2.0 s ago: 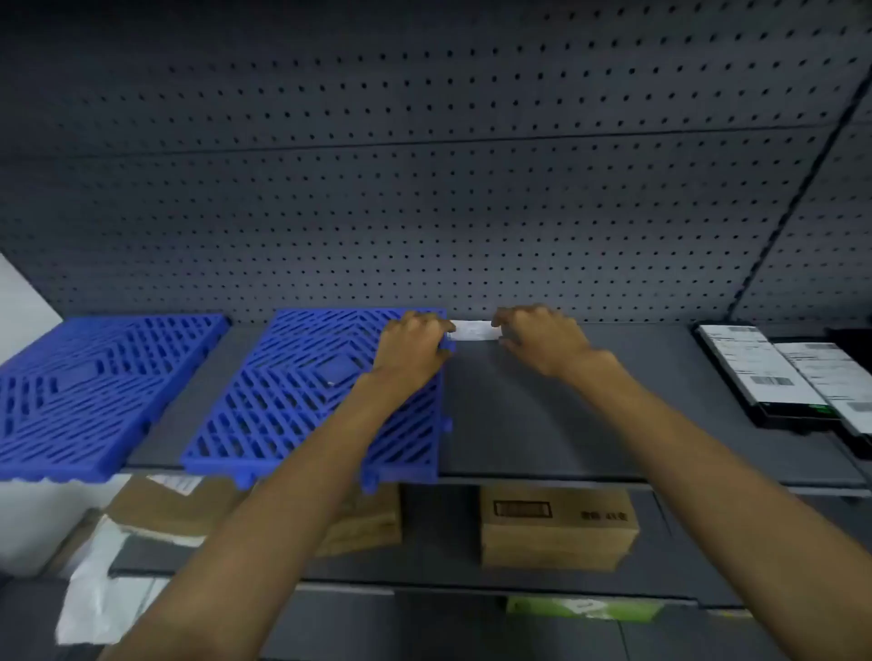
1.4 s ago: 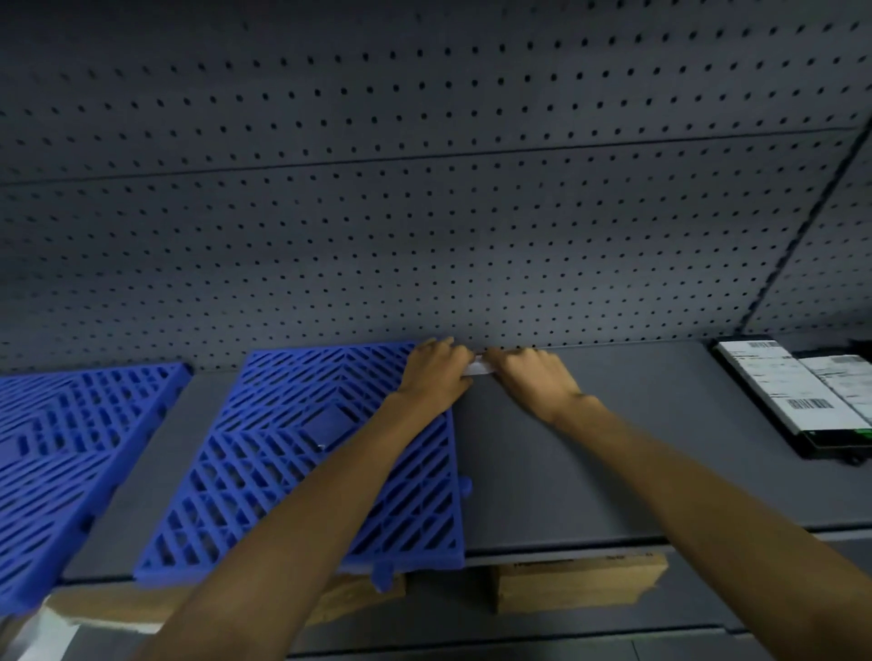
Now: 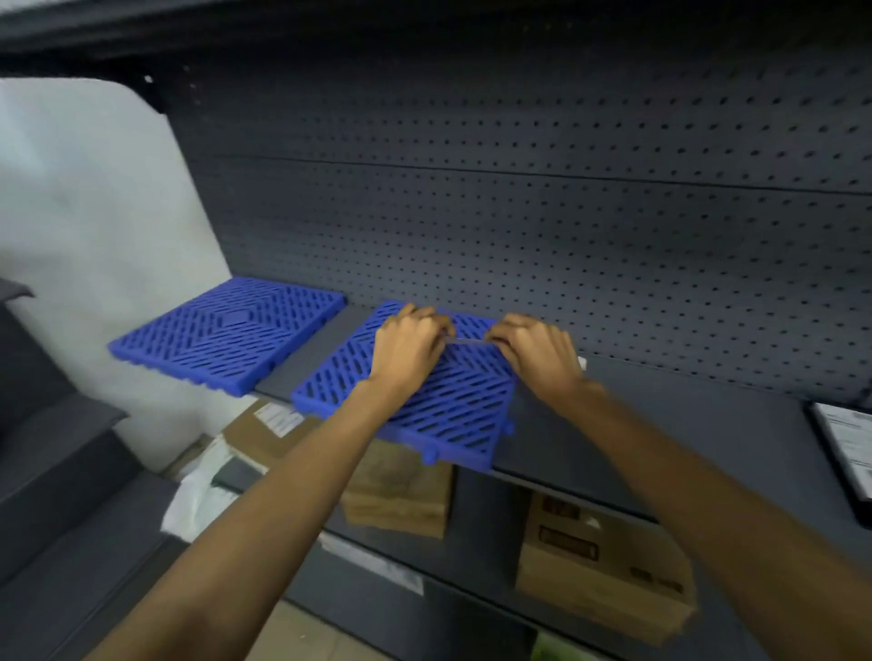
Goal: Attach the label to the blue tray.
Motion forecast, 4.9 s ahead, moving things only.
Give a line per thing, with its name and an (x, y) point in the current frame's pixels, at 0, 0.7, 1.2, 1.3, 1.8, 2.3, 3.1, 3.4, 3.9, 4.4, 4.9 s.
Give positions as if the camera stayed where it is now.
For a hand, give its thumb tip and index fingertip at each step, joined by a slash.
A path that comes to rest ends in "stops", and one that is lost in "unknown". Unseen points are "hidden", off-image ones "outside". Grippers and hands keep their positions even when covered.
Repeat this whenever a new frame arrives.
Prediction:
white paper label: (470, 341) (219, 338) (178, 348) (181, 352) (182, 355) (175, 351) stops
white paper label: (582, 363) (582, 363) (582, 363) (582, 363) (582, 363) (582, 363) (582, 363) (562, 364) (566, 360) (493, 359) (395, 401)
left hand: (442, 334)/(446, 330) (187, 331)/(195, 329) (142, 348)/(148, 346) (146, 352)/(151, 350) (148, 351)/(154, 347) (309, 334)/(320, 326) (541, 351)/(546, 339) (542, 359)/(553, 343) (544, 340)/(560, 332) (468, 349)/(472, 345) (359, 404)/(366, 400)
right hand: (497, 335)/(487, 335) (225, 329)/(221, 325) (198, 363)/(184, 346) (197, 367)/(183, 350) (193, 369)/(183, 351) (392, 361)/(395, 352) (599, 381)/(588, 365) (592, 363)/(579, 349) (593, 352)/(590, 351) (521, 362)/(518, 359) (422, 428)/(412, 418)

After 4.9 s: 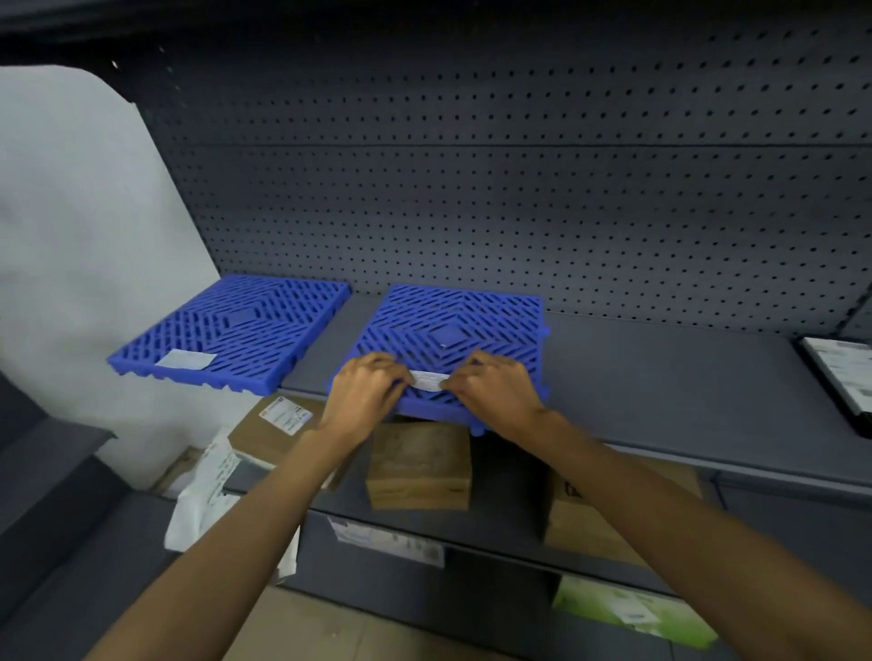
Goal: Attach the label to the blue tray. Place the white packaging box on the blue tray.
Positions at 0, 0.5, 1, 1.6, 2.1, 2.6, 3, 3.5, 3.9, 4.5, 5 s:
slim black box with white label: (842, 375) (842, 375) (842, 375) (842, 375) (863, 369) (865, 370) (716, 464) (261, 549) (166, 389) (172, 287) (160, 291)
slim black box with white label: outside outside outside outside outside outside (785, 416) (394, 449) (280, 347) (250, 297) (222, 296)
left hand: (399, 387)/(405, 383) (393, 398)/(410, 386) (640, 427)/(635, 409) outside outside/(869, 375) outside/(854, 372) (755, 511)/(695, 457) (327, 580)/(264, 535) (211, 422)/(175, 391) (203, 318)/(193, 295) (219, 325)/(220, 301)
right hand: (464, 402)/(453, 394) (451, 419)/(442, 389) (765, 471)/(756, 448) outside outside outside (775, 481)/(729, 393) (396, 501)/(365, 421) (290, 391)/(277, 334) (260, 333)/(262, 296) (253, 327)/(268, 306)

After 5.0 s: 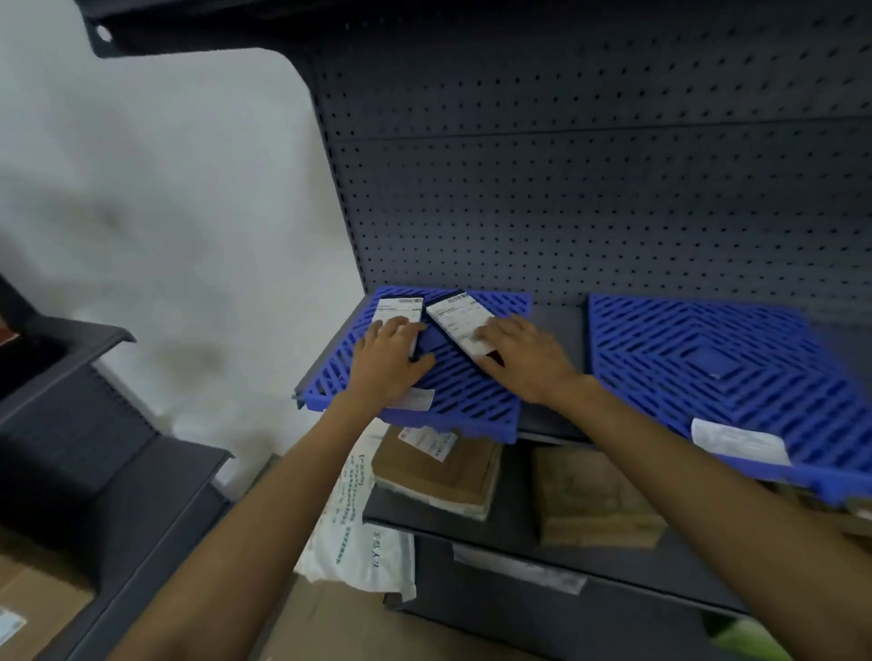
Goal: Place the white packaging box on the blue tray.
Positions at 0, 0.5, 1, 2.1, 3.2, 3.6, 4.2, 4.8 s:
slim black box with white label: (396, 320) (388, 338) stops
slim black box with white label: (465, 324) (479, 336) stops
left hand: (431, 354)/(420, 324) (704, 386)/(730, 353) outside unknown
right hand: (477, 357)/(480, 329) outside unknown

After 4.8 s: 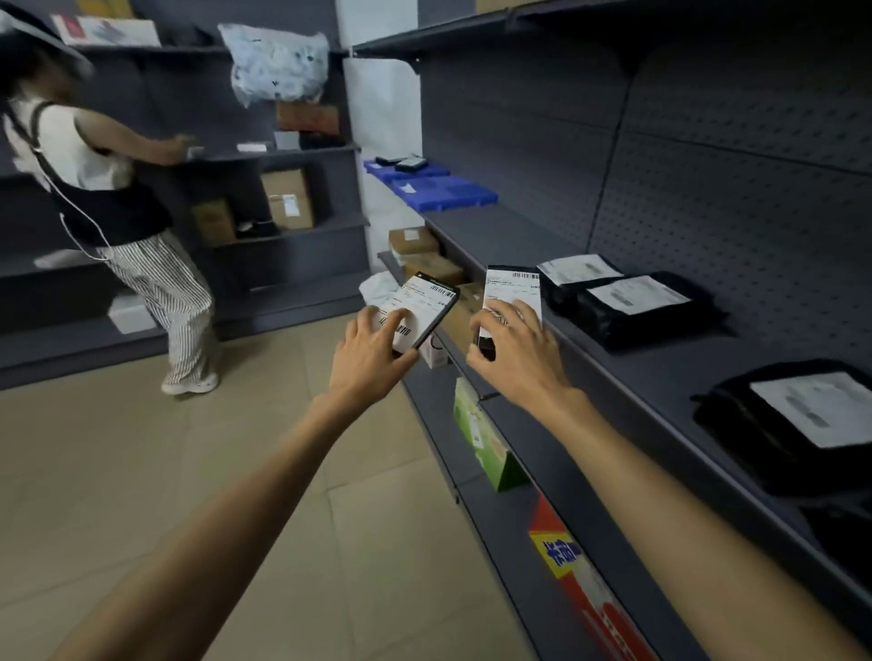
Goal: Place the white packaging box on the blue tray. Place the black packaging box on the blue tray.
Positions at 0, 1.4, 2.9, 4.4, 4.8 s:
slim black box with white label: (416, 311) (343, 181) (397, 147) hidden hidden
slim black box with white label: (510, 305) (373, 166) (402, 146) hidden hidden
left hand: (414, 350)/(404, 316) (340, 190)/(336, 179) (391, 150)/(396, 147) (327, 254)/(339, 251) (390, 321)/(413, 323)
right hand: (476, 348)/(477, 334) (358, 181)/(360, 177) (396, 159)/(401, 154) (276, 285)/(284, 292) (321, 355)/(333, 371)

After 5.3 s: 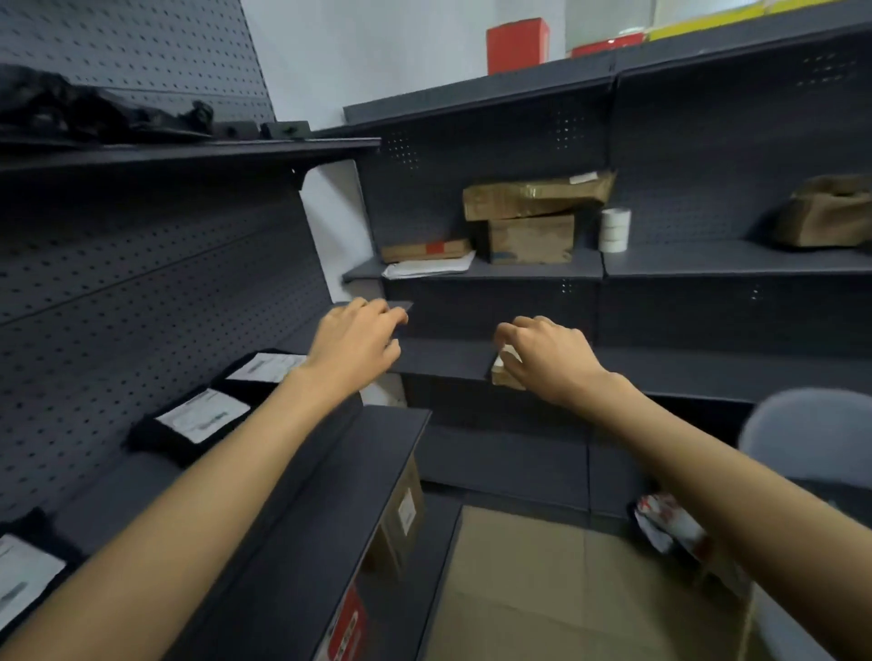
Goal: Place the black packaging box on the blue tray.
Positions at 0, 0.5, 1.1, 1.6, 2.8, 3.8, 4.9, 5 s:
slim black box with white label: (234, 131) (234, 131) (234, 131) (255, 121) (299, 120) hidden hidden hidden
slim black box with white label: (285, 131) (285, 131) (285, 131) (294, 125) (322, 115) outside hidden hidden
left hand: (395, 334)/(400, 314) (355, 155)/(347, 137) (277, 143)/(255, 119) (272, 141)/(275, 101) (327, 174)/(312, 131) unknown
right hand: (504, 345)/(503, 339) (413, 189)/(402, 177) (302, 140)/(287, 107) (304, 140)/(287, 108) (324, 172)/(319, 150) outside unknown

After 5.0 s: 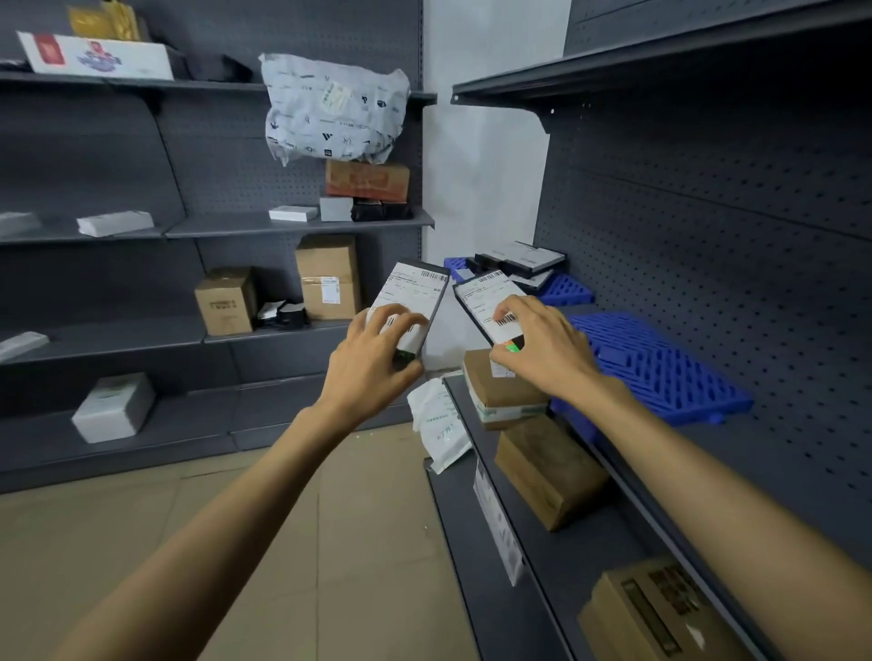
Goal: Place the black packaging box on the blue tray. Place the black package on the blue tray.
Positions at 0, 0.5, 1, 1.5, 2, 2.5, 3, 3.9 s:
slim black box with white label: (407, 308) (442, 254) (498, 248) (505, 242) stops
slim black box with white label: (496, 308) (504, 255) (539, 253) stops
left hand: (417, 360)/(422, 320) (437, 272)/(443, 251) (499, 251)/(498, 240) (506, 254)/(517, 246) (535, 313)/(563, 305) (626, 583)/(705, 615) unknown
right hand: (497, 347)/(498, 318) (490, 266)/(495, 243) (520, 252)/(528, 236) (522, 259)/(536, 249) (542, 350)/(570, 341) outside unknown

